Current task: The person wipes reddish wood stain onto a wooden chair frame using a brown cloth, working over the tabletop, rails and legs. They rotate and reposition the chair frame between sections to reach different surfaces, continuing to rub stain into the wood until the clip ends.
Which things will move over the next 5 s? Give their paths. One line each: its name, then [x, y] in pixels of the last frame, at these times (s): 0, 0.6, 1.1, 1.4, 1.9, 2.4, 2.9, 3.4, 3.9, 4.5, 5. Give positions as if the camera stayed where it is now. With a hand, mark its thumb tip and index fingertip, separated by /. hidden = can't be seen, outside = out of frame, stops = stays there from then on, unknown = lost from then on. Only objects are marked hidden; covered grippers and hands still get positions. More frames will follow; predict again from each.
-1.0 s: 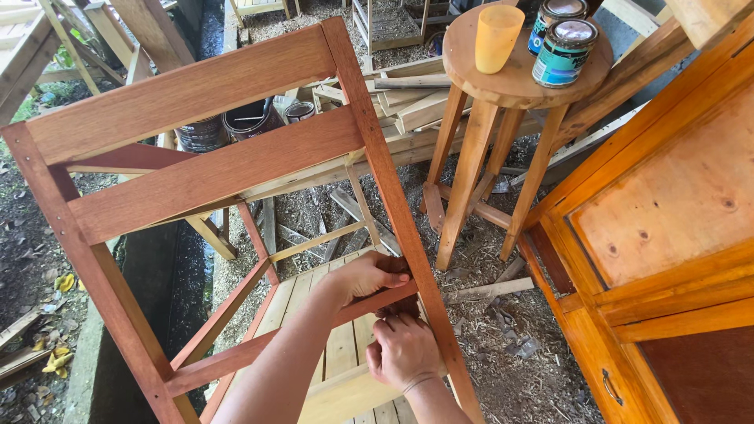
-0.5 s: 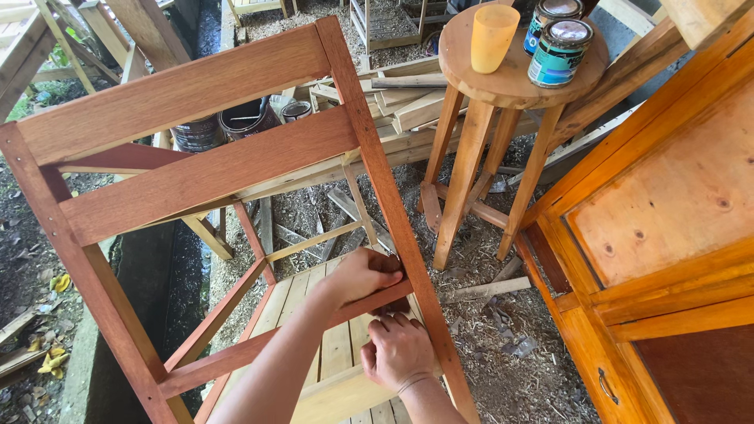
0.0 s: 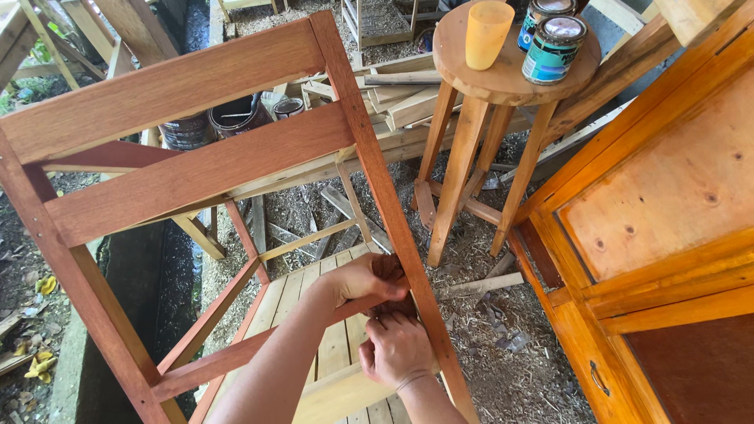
brown staining cloth: [392, 294] [273, 343] [248, 360] [293, 340] [385, 281] [360, 305] [219, 349] [283, 337] [374, 265] [384, 288] [302, 323]
left hand: [403, 289]/[409, 278] [290, 297]/[292, 323] [250, 344]/[258, 320] [296, 306]/[304, 304] [382, 279]/[394, 283] [364, 280]/[367, 281] [229, 327]/[231, 339] [281, 312]/[293, 302] [374, 242]/[379, 251] [392, 266]/[394, 274] [307, 294]/[318, 311]
right hand: [368, 341]/[372, 332] [374, 329]/[378, 327] [368, 333]/[373, 330] [369, 341]/[375, 337] [369, 343]/[374, 337] [368, 337]/[373, 329] [370, 332]/[371, 315] [366, 331]/[369, 321] [366, 336]/[372, 330] [370, 334]/[374, 329] [374, 324]/[377, 319]

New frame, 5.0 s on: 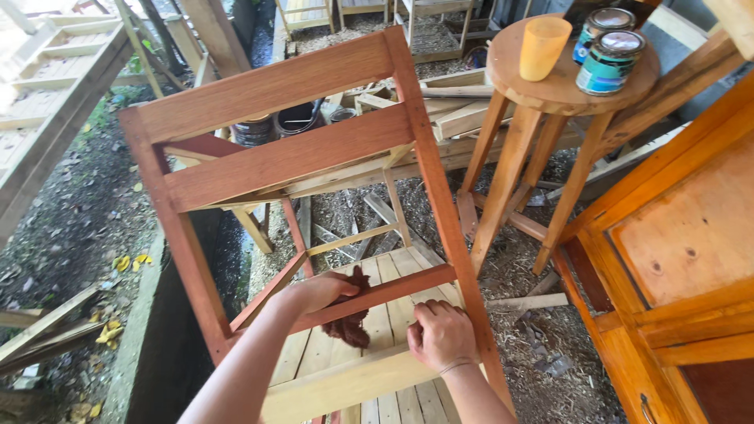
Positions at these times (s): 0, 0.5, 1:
brown staining cloth: [348, 316] [273, 331] [281, 339]
left hand: [354, 289]/[363, 306] [279, 320]/[283, 314] [291, 299]/[296, 299]

